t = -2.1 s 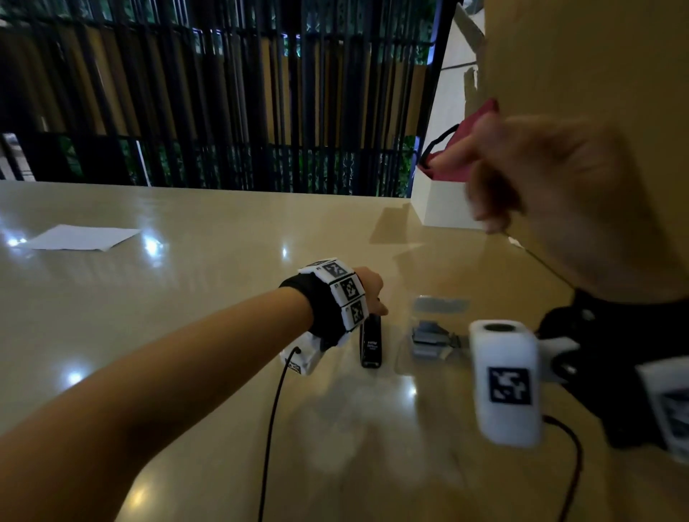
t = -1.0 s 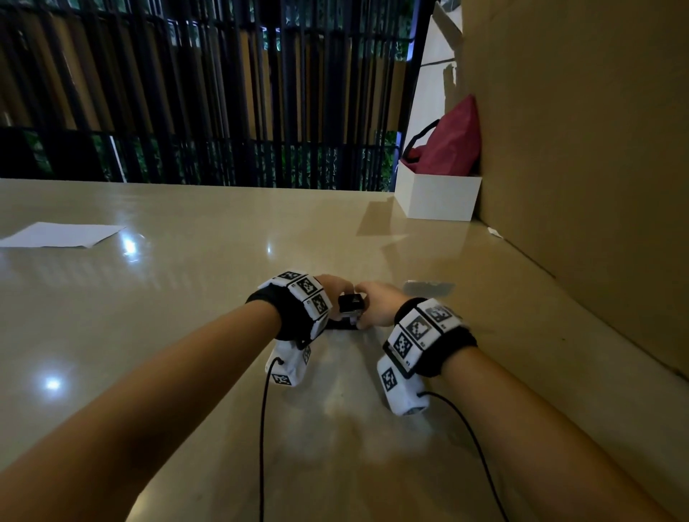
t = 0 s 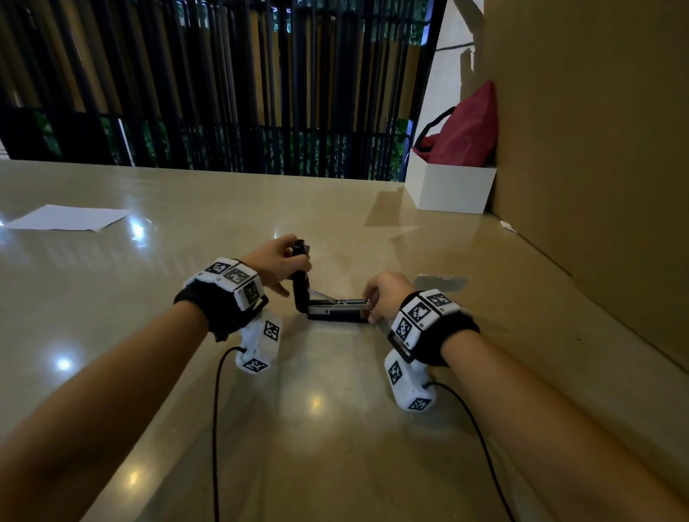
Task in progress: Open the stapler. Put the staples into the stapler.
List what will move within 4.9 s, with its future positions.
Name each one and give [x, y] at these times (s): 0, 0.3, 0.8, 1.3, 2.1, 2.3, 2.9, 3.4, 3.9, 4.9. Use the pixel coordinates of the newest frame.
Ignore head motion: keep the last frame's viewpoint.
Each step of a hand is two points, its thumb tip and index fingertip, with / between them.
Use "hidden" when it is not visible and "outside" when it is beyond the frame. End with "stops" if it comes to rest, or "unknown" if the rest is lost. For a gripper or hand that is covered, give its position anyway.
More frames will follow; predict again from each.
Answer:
black stapler: [332, 308] [330, 309] [326, 310] [341, 338] [359, 362] [361, 360] [369, 362] [368, 360] [367, 360] [363, 363]
left hand: [310, 266]/[308, 258] [266, 280]/[266, 279] [289, 317]/[298, 300] [319, 344]/[322, 325] [334, 360]/[332, 344] [337, 359]/[333, 345] [344, 356]/[352, 347] [346, 356]/[350, 344] [346, 357]/[348, 345] [377, 322]/[366, 329]
right hand: [372, 323]/[366, 300] [371, 323]/[366, 301] [369, 323]/[363, 302] [384, 346]/[372, 326] [407, 336]/[404, 331] [463, 310]/[456, 314] [448, 322]/[443, 321] [444, 318]/[443, 324] [390, 321]/[392, 317] [374, 325]/[367, 316]

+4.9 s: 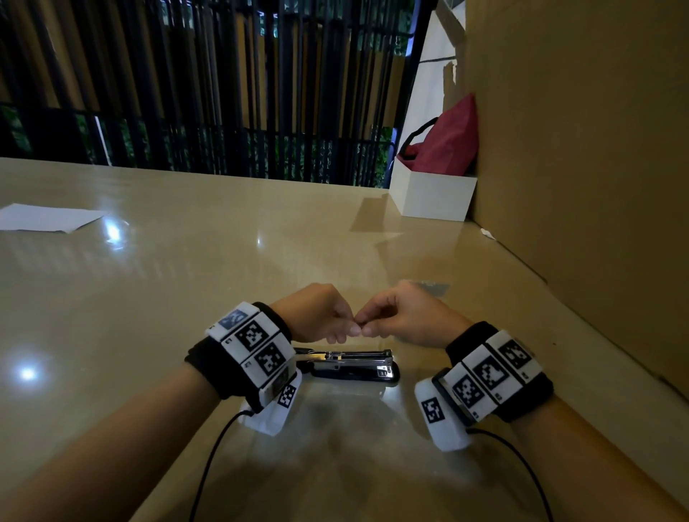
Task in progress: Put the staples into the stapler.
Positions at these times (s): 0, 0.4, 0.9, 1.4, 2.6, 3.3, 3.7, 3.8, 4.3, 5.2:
short strip of staples: [356, 325] [365, 354] [362, 358] hidden hidden hidden hidden hidden hidden hidden
left hand: [361, 328]/[350, 335] [369, 348]/[363, 349] [360, 356]/[363, 349] [347, 366]/[349, 348] [332, 364]/[337, 349] [331, 366]/[336, 350] [330, 365]/[335, 351] [329, 365]/[335, 351] [333, 365]/[338, 348] [347, 299]/[345, 294]
right hand: [359, 331]/[351, 322] [365, 351]/[363, 343] [370, 355]/[364, 350] [368, 338]/[355, 340] [426, 305]/[426, 310] [410, 330]/[409, 325] [408, 324]/[408, 325] [408, 323]/[407, 324] [410, 306]/[408, 311] [346, 309]/[346, 295]

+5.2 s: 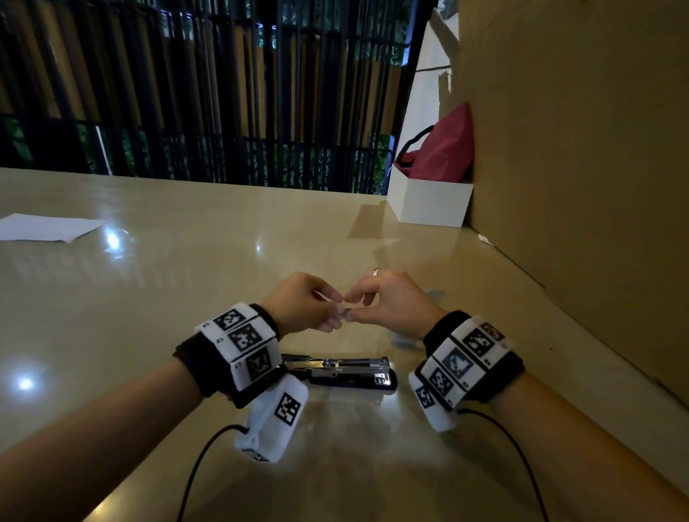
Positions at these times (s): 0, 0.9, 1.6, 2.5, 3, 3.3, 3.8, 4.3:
black stapler: [340, 373] [341, 377] [342, 379] [344, 377] [345, 378] [345, 378] [349, 392] [350, 386]
strip of staples: [343, 310] [346, 362] [346, 364] [346, 365] hidden hidden hidden [352, 371]
left hand: [343, 306]/[342, 301] [316, 378]/[327, 358] [312, 380]/[325, 361] [313, 380]/[325, 362] [312, 379]/[326, 360] [312, 378]/[327, 362] [314, 376]/[334, 360] [313, 377]/[333, 361]
right hand: [342, 316]/[343, 301] [349, 368]/[349, 358] [351, 366]/[346, 362] [357, 365]/[332, 366] [361, 359]/[335, 365] [358, 359]/[336, 361] [366, 373]/[354, 371] [354, 367]/[368, 379]

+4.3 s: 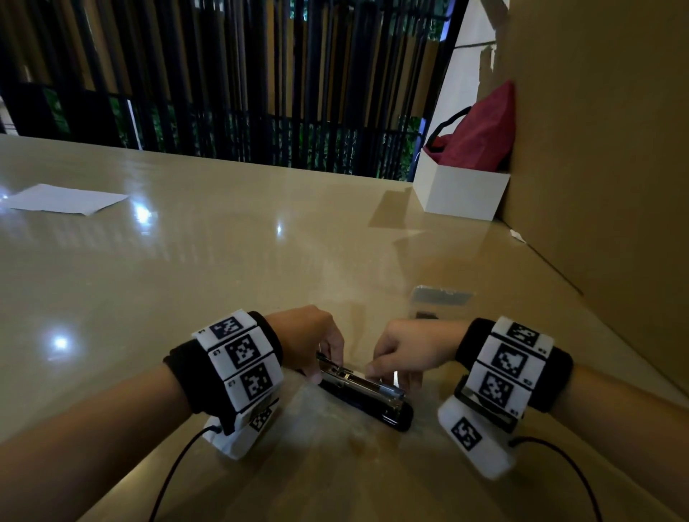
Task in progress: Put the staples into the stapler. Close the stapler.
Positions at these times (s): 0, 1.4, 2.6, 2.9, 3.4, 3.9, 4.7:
black stapler: [357, 392] [358, 385] [361, 385] [361, 384] [360, 383] [349, 370] [362, 356]
left hand: [319, 377]/[342, 361] [323, 379]/[339, 363] [322, 378]/[338, 362] [322, 378]/[337, 363] [322, 377]/[341, 352] [254, 362]/[271, 336] [372, 339]/[371, 303]
right hand: [363, 372]/[378, 385] [359, 372]/[370, 372] [371, 375]/[376, 372] [356, 364]/[379, 362] [373, 370]/[387, 359] [389, 390]/[387, 365] [398, 379]/[388, 357]

